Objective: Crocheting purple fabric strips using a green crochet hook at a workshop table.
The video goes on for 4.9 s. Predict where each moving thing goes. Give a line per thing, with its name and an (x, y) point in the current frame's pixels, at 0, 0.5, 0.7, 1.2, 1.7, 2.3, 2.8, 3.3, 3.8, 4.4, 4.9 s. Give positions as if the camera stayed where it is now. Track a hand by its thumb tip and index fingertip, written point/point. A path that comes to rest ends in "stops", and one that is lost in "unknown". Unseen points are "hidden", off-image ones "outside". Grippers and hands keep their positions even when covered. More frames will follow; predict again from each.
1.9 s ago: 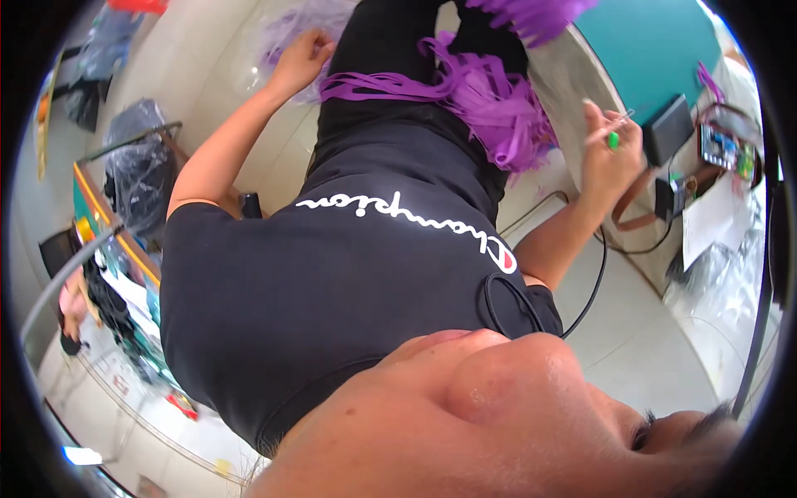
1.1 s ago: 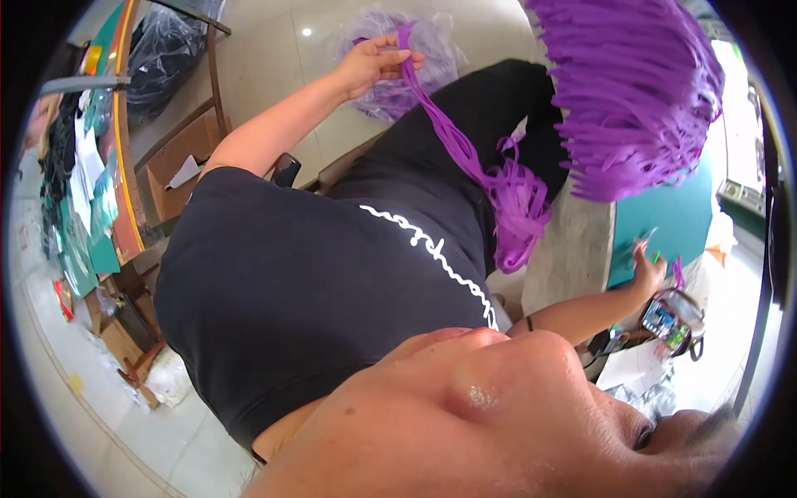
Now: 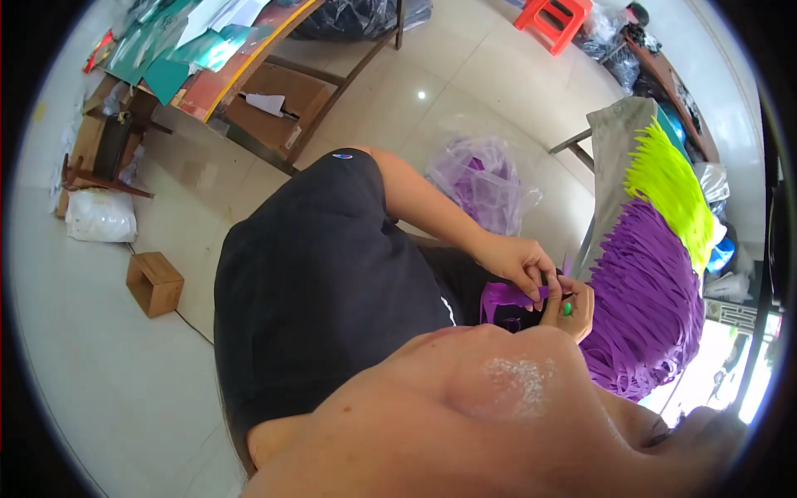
green-handled hook tool: (567, 308) (626, 326) (633, 299) (581, 317) (639, 383) (691, 444) (665, 420) (554, 491) outside (503, 415) (476, 401)
small bunch of purple strips: (513, 296) (544, 310) (546, 306) (556, 290) (579, 337) (649, 376) (631, 376) hidden hidden hidden hidden
webbed bundle of purple strips: (486, 368) (486, 368) (486, 368) (486, 368) (486, 368) (486, 368) (486, 368) (486, 368) (498, 373) (522, 382) (500, 336)
left hand: (537, 300)/(552, 297) (531, 320)/(545, 323) (532, 318)/(545, 324) (543, 306)/(582, 281) (518, 336)/(540, 330) (601, 346)/(604, 347) (621, 316)/(639, 310) (480, 341)/(502, 330) (509, 341)/(509, 340) (517, 347)/(533, 360) (505, 234)/(530, 226)
right hand: (553, 277)/(561, 282) (624, 272)/(626, 282) (630, 264)/(631, 272) (547, 292)/(548, 293) (669, 367)/(666, 352) (696, 430)/(697, 419) (665, 399)/(669, 397) outside outside (500, 395)/(503, 394) (478, 390)/(478, 391)

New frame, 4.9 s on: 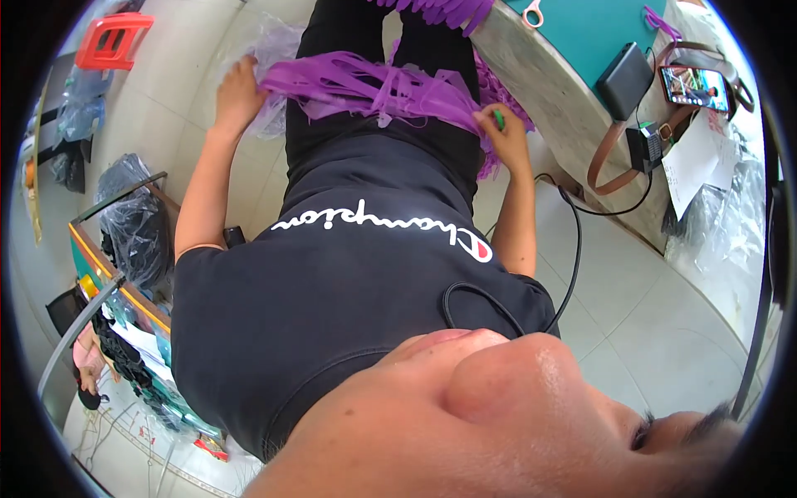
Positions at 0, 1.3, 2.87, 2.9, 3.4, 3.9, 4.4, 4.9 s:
green-handled hook tool: (498, 118) (473, 69) (554, 90) (543, 87) (531, 91) (525, 106) (529, 98) (556, 115)
webbed bundle of purple strips: (380, 91) (399, 71) (482, 83) (472, 80) (462, 117) (431, 89) (426, 86) (442, 89)
left hand: (266, 86)/(252, 60) (365, 69)/outside (438, 80)/(456, 60) (433, 77)/(453, 55) (438, 91)/(459, 86) (416, 61)/(434, 52) (436, 77)/(437, 46) (441, 84)/(442, 72)
right hand: (480, 114)/(484, 112) (430, 63)/(452, 41) (524, 74)/(513, 56) (523, 71)/(514, 53) (489, 78)/(486, 60) (565, 83)/(530, 109) (507, 84)/(493, 74) (538, 66)/(542, 70)

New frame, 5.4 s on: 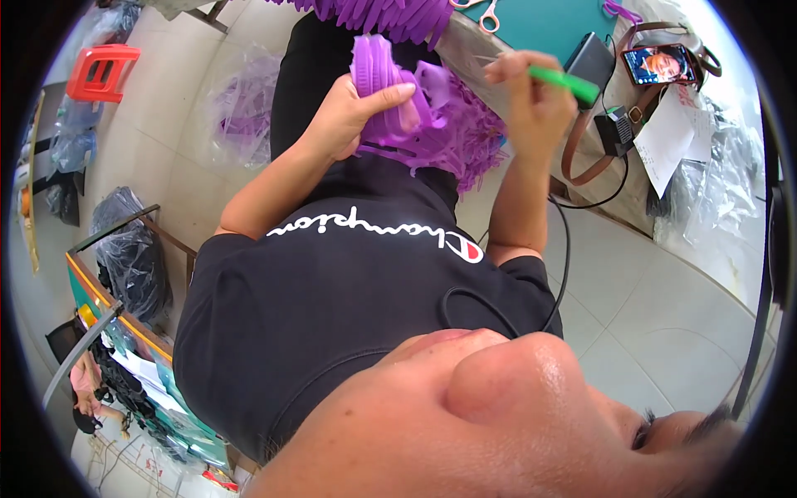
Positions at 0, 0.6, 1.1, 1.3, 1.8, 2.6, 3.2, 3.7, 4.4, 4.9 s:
green-handled hook tool: (544, 75) (443, 146) (463, 103) (501, 121) (634, 205) (487, 141) (575, 114) (461, 156) (524, 124) (615, 209)
webbed bundle of purple strips: (405, 102) (388, 97) (390, 95) (408, 98) (427, 105) (394, 100) (430, 120) (392, 95) (410, 107) (431, 110)
left hand: (409, 90)/(413, 92) (400, 74)/(401, 76) (403, 83)/(403, 70) (399, 89)/(395, 51) (384, 79)/(373, 44) (409, 95)/(386, 37) (406, 153)/(418, 131) (407, 76)/(406, 80) (409, 85)/(411, 82) (390, 74)/(369, 33)
right hand: (510, 58)/(504, 56) (417, 117)/(421, 107) (433, 76)/(444, 91) (451, 97)/(482, 113) (656, 181)/(642, 169) (495, 114)/(450, 136) (587, 76)/(547, 88) (427, 129)/(438, 136) (496, 87)/(488, 117) (610, 188)/(609, 198)

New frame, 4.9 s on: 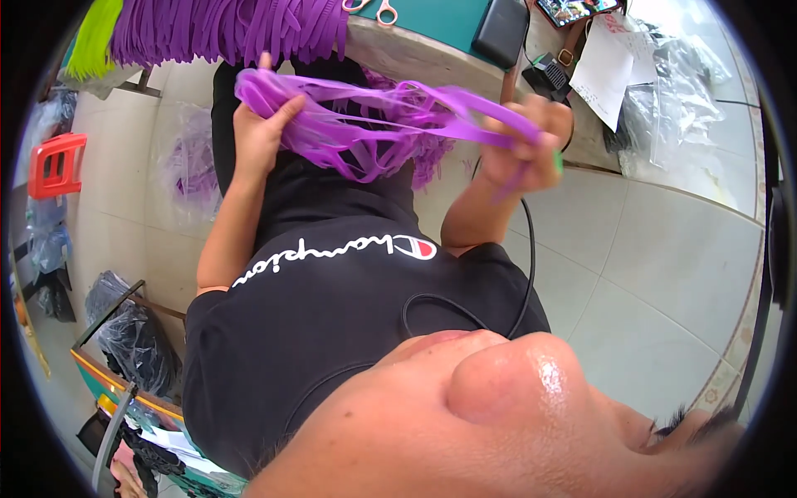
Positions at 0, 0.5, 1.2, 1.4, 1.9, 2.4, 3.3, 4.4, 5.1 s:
green-handled hook tool: (557, 159) (485, 129) (405, 133) (392, 137) (468, 87) (361, 168) (369, 104) (414, 125) (387, 145)
webbed bundle of purple strips: (342, 122) (334, 126) (298, 123) (300, 122) (307, 126) (288, 126) (305, 118) (304, 134) (293, 135)
left hand: (303, 98)/(275, 64) (316, 130)/(293, 78) (319, 124)/(287, 71) (321, 127)/(285, 69) (290, 101)/(299, 96) (299, 101)/(300, 99) (321, 117)/(314, 95) (316, 139)/(327, 103) (317, 138)/(308, 95)
right hand: (543, 140)/(548, 149) (484, 81)/(454, 120) (380, 94)/(384, 139) (364, 96)/(370, 134) (450, 54)/(452, 102) (311, 150)/(339, 146) (327, 103)/(336, 97) (404, 88)/(389, 124) (343, 115)/(347, 138)

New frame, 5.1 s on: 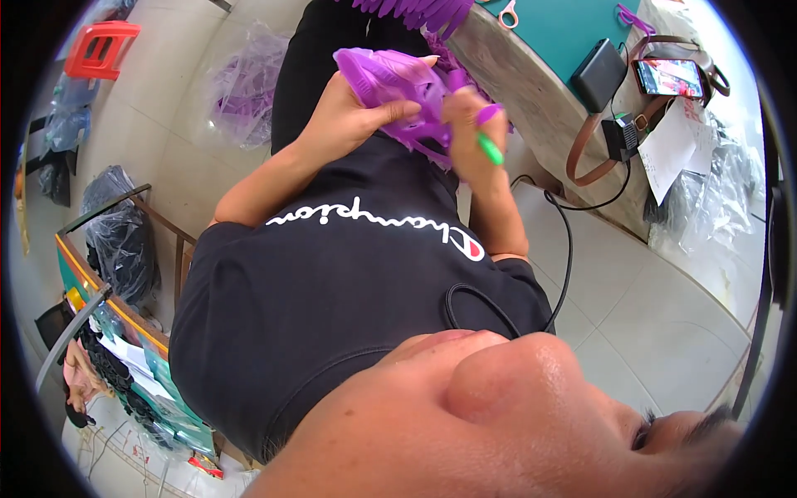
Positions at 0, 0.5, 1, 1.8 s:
green-handled hook tool: (483, 142) (569, 138) (448, 158) (445, 166)
webbed bundle of purple strips: (398, 93) (417, 98) (393, 84) (398, 84)
left hand: (422, 106)/(430, 63) (393, 59)/(402, 56) (408, 68)/(406, 69) (412, 69)/(408, 66)
right hand: (460, 97)/(444, 119) (582, 124)/(556, 156) (398, 126)/(427, 134) (394, 129)/(427, 136)

